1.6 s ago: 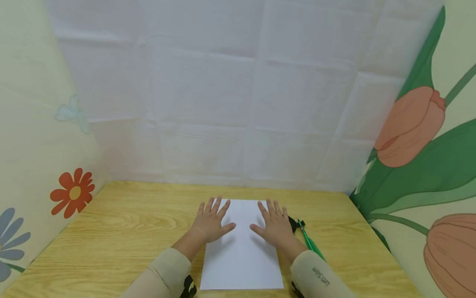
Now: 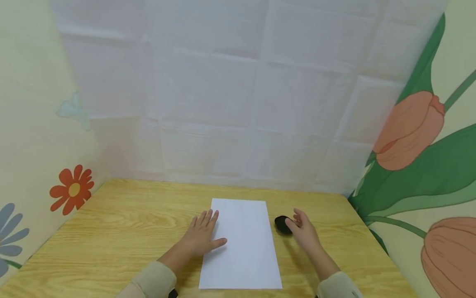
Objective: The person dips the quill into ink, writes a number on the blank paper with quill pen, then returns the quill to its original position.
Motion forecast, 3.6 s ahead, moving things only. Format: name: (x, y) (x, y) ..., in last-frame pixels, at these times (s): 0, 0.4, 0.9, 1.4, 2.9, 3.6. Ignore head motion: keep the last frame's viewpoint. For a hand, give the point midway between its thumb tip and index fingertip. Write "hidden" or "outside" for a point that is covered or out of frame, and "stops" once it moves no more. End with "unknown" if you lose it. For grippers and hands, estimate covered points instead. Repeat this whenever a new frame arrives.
left hand: (214, 226) (214, 230) (214, 238) (214, 240) unknown
right hand: (283, 214) (288, 217) (291, 221) (294, 225) (294, 232) (294, 230)

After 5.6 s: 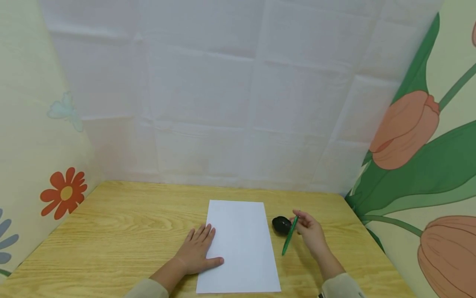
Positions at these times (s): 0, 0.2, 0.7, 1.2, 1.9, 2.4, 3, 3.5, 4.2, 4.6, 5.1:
green feather quill pen: (290, 235) (301, 222) (307, 210) (311, 215) (314, 217) (313, 217) (310, 217) (310, 217) (289, 208) (278, 205) (274, 205)
right hand: (286, 216) (285, 216) (282, 217) (282, 218) (280, 219) (281, 219) (281, 223) (279, 220) (258, 211) (249, 208) (245, 208)

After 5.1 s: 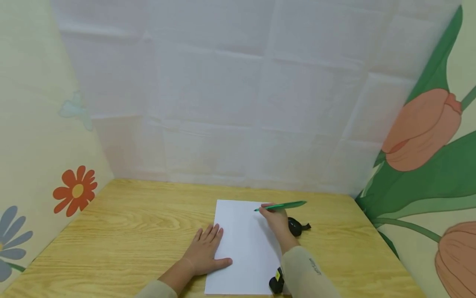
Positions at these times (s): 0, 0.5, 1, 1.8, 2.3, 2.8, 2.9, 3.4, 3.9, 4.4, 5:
green feather quill pen: (282, 206) (279, 207) (277, 209) (276, 209) (276, 209) (275, 209) (275, 209) (274, 210) (272, 210) stops
right hand: (252, 208) (250, 210) (250, 211) (249, 212) (248, 213) (247, 213) (247, 213) (246, 214) (245, 215) stops

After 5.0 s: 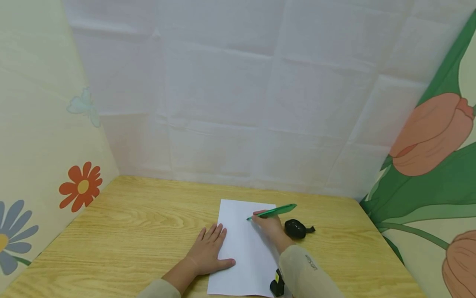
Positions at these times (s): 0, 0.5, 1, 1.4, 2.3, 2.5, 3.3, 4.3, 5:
green feather quill pen: (273, 212) (272, 212) (270, 213) (269, 214) (267, 216) (267, 216) (266, 218) (266, 222) (265, 224)
right hand: (245, 216) (243, 217) (242, 219) (240, 221) (238, 222) (238, 223) (237, 226) (236, 231) (235, 233)

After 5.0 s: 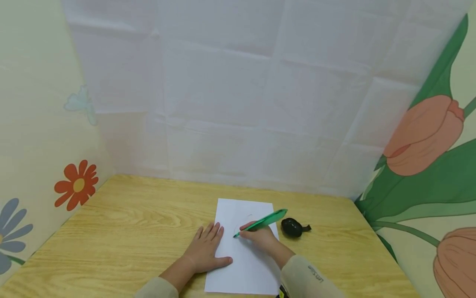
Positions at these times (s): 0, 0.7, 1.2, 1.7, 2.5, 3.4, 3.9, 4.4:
green feather quill pen: (262, 223) (261, 225) (262, 227) (263, 229) (264, 233) (267, 236) (270, 239) (272, 241)
right hand: (232, 232) (232, 235) (232, 238) (232, 240) (233, 244) (235, 249) (237, 252) (239, 254)

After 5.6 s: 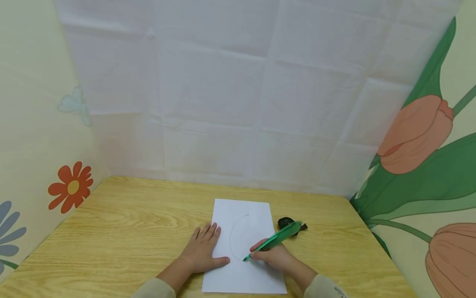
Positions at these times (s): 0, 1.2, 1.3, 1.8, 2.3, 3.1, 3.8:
green feather quill pen: (274, 240) (279, 239) (279, 238) (281, 236) (282, 234) (283, 230) (282, 228)
right hand: (242, 254) (248, 253) (249, 253) (250, 251) (251, 248) (252, 243) (251, 240)

